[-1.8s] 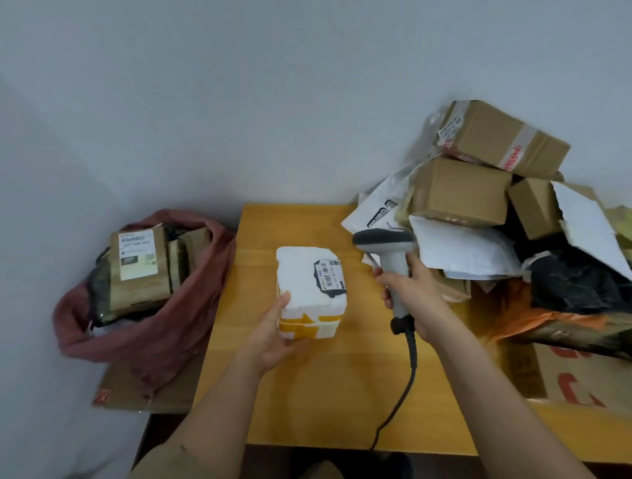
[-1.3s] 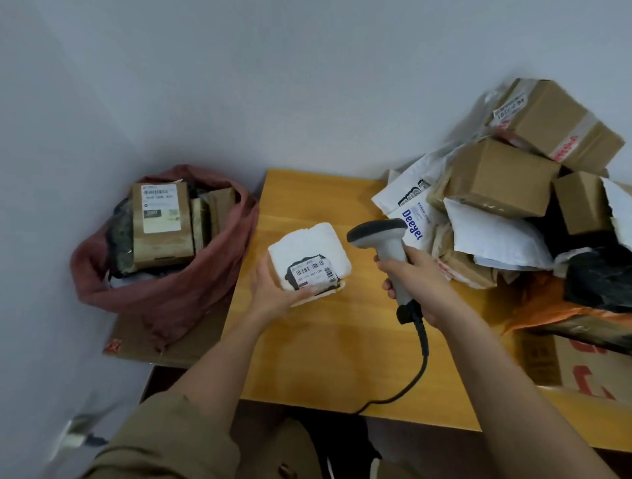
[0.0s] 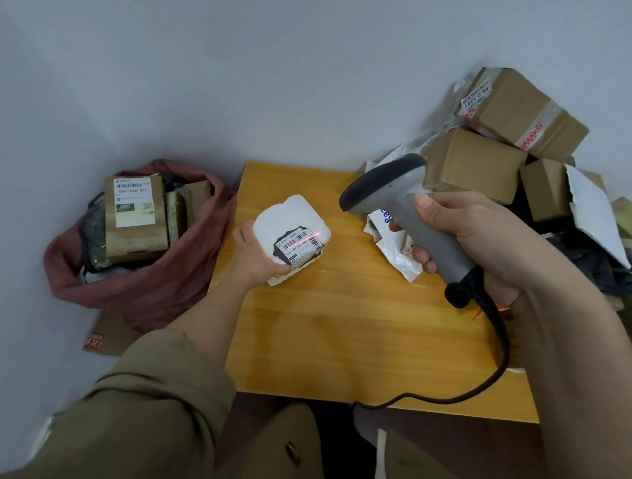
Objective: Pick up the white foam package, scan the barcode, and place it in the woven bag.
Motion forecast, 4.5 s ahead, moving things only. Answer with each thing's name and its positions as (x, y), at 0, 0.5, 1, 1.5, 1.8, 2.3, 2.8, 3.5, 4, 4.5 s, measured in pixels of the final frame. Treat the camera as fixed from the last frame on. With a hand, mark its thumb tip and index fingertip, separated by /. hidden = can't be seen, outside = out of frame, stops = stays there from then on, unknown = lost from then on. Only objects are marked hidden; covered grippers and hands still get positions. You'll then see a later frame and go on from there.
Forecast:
white foam package with yellow tape: (291, 237) (292, 226) (136, 189) (95, 176) (103, 180) (130, 205) (121, 208) (77, 189) stops
gray corded barcode scanner: (412, 215) (422, 194) (314, 171) (206, 203) (214, 207) (227, 205) (227, 213) (222, 221) (218, 227) (195, 173)
reddish woven bag: (143, 249) (143, 249) (143, 249) (143, 249) (144, 242) (142, 235) (141, 241) (161, 241) (171, 238) (154, 231)
left hand: (294, 268)/(256, 224) (296, 258)/(248, 217) (181, 219)/(94, 216) (138, 227)/(89, 184) (144, 235)/(102, 186) (159, 254)/(136, 199) (151, 240)/(116, 203) (70, 266)/(72, 265) (92, 278)/(96, 282) (50, 246)/(78, 256)
right hand: (407, 195)/(394, 229) (417, 174)/(396, 206) (289, 185)/(285, 181) (182, 208)/(184, 203) (189, 209)/(197, 204) (204, 211)/(211, 202) (203, 214)/(208, 209) (200, 221)/(198, 222) (201, 236)/(201, 230) (186, 187)/(183, 178)

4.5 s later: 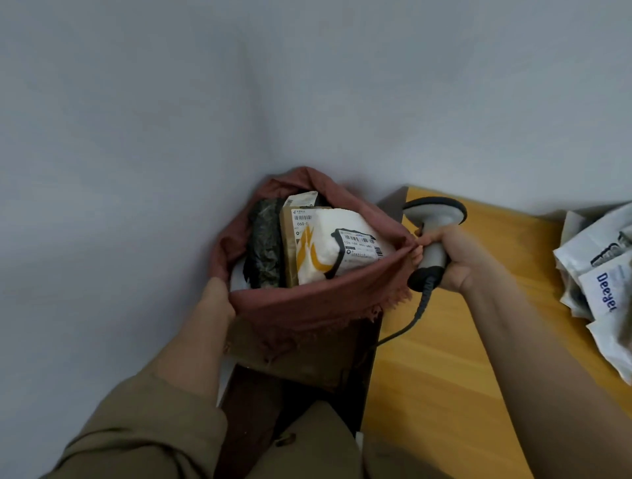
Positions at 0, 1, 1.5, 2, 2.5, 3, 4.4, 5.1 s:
gray corded barcode scanner: (433, 233) (436, 243) (468, 144) (460, 178) (484, 171) (518, 181) (511, 232) (520, 225)
reddish woven bag: (311, 257) (323, 261) (306, 245) (301, 248) (307, 244) (316, 238) (349, 250) (363, 230)
left hand: (230, 269)/(246, 278) (263, 257)/(250, 261) (230, 180)/(236, 197) (194, 133)/(211, 155) (178, 88)/(190, 90) (128, 33)/(151, 40) (347, 195)/(336, 195) (362, 124)/(356, 98)
right hand: (413, 246)/(417, 237) (411, 224)/(408, 240) (423, 156)/(440, 138) (422, 184)/(431, 180) (443, 172)/(454, 163) (470, 172)/(480, 166) (479, 229)/(490, 223) (486, 220)/(497, 215)

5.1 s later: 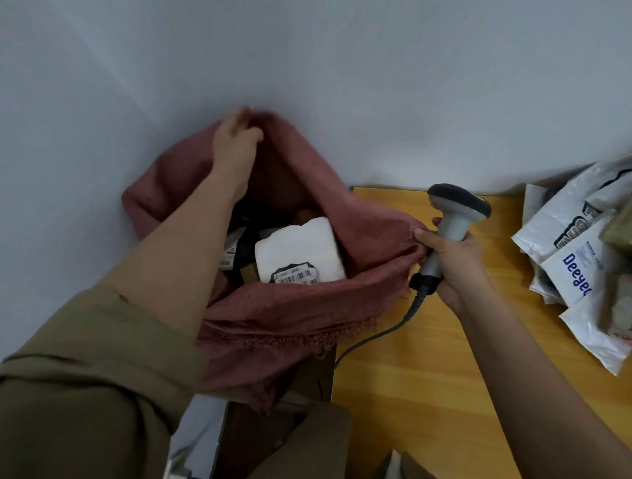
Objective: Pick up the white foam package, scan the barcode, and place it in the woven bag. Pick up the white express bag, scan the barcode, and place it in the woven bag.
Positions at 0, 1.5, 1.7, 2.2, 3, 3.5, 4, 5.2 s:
gray corded barcode scanner: (451, 227) (435, 228) (428, 234) (420, 282) outside outside outside outside
reddish woven bag: (281, 262) (276, 276) (274, 277) (258, 296) (238, 346) (318, 320) stops
left hand: (260, 143)/(251, 113) (250, 271)/(240, 242) (227, 330)/(207, 321) (189, 351)/(175, 329) (324, 397)/(310, 374) (549, 386)/(509, 345) outside (594, 354)/(628, 358)
right hand: (413, 228)/(428, 217) (398, 226)/(413, 219) (392, 234)/(406, 225) (392, 293)/(403, 283) outside outside outside outside

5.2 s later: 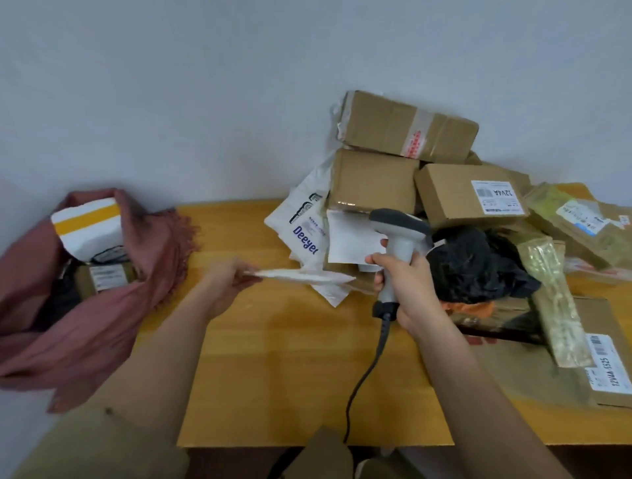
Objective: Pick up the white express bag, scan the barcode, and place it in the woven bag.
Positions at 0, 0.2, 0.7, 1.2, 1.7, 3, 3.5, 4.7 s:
gray corded barcode scanner: (399, 252) (350, 282) (320, 310) (316, 312) (304, 317) (306, 316) (308, 321) (246, 322)
small white express bag: (299, 276) (266, 318) (269, 325) (262, 324) (256, 326) (263, 335) (252, 344) (239, 351)
left hand: (246, 276)/(253, 271) (228, 325)/(235, 323) (259, 353)/(253, 325) (267, 352)/(255, 333) (277, 364)/(253, 318) (284, 320)/(274, 293) (255, 339)/(214, 326) (255, 368)/(244, 372)
right hand: (370, 255)/(379, 241) (329, 285)/(333, 280) (304, 309)/(308, 302) (300, 313)/(305, 304) (289, 317)/(293, 310) (292, 315)/(295, 309) (292, 321)/(297, 317) (232, 310)/(243, 332)

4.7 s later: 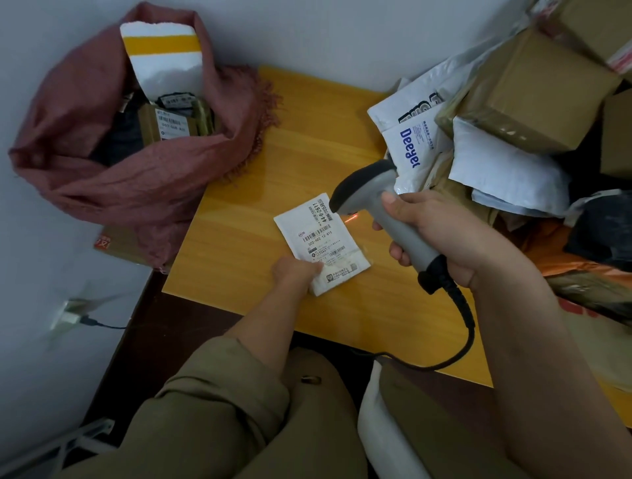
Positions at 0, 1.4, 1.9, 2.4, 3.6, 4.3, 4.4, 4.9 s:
gray corded barcode scanner: (385, 210) (438, 199) (391, 178) (325, 113) (514, 200) (551, 215) (537, 206) (453, 171)
small white express bag: (321, 243) (319, 241) (319, 240) (188, 116) (146, 130) stops
larger white padded express bag: (508, 169) (508, 169) (508, 169) (508, 169) (508, 169) (486, 158) (458, 152) (348, 149)
left hand: (323, 265)/(307, 266) (323, 265)/(306, 266) (298, 260)/(298, 255) (177, 147)/(175, 144) (409, 173)/(404, 178) (426, 158)/(420, 152) (397, 154)/(395, 150) (292, 168)/(302, 157)
right hand: (377, 191)/(373, 222) (431, 169)/(411, 204) (378, 152)/(365, 172) (301, 94)/(301, 110) (493, 182)/(482, 194) (532, 195)/(520, 210) (517, 189)/(505, 203) (431, 157)/(425, 171)

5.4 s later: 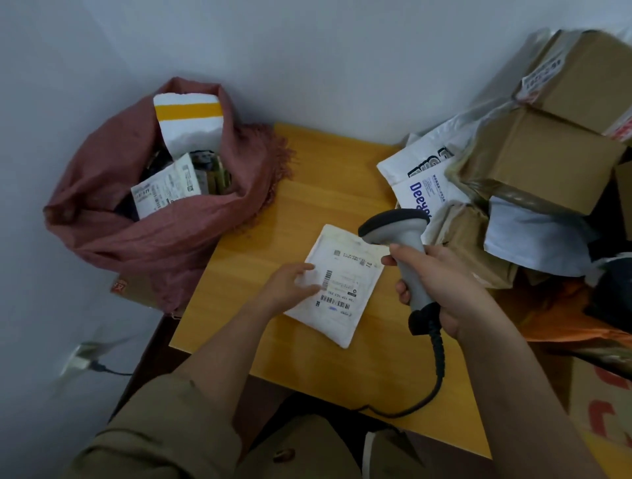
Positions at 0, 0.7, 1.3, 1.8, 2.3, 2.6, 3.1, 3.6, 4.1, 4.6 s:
gray corded barcode scanner: (407, 257) (410, 282) (400, 277) (382, 265) (397, 260) (407, 259) (407, 255) (385, 244) (321, 196) (329, 208)
larger white padded express bag: (336, 284) (334, 296) (338, 294) (328, 290) (329, 290) (334, 288) (337, 285) (330, 282) (205, 195) (136, 165)
left hand: (320, 285)/(313, 268) (330, 320)/(323, 265) (338, 325)/(331, 255) (326, 314)/(277, 273) (325, 321)/(292, 291) (331, 319)/(304, 292) (330, 316)/(305, 288) (313, 304)/(308, 288) (196, 229)/(193, 220) (168, 196)/(148, 198)
right hand: (386, 245)/(383, 255) (391, 270)/(389, 278) (383, 262)/(379, 275) (377, 240)/(368, 267) (391, 233)/(381, 257) (403, 228)/(391, 254) (401, 224)/(389, 257) (379, 214)/(367, 236) (296, 191)/(300, 195) (305, 202)/(308, 204)

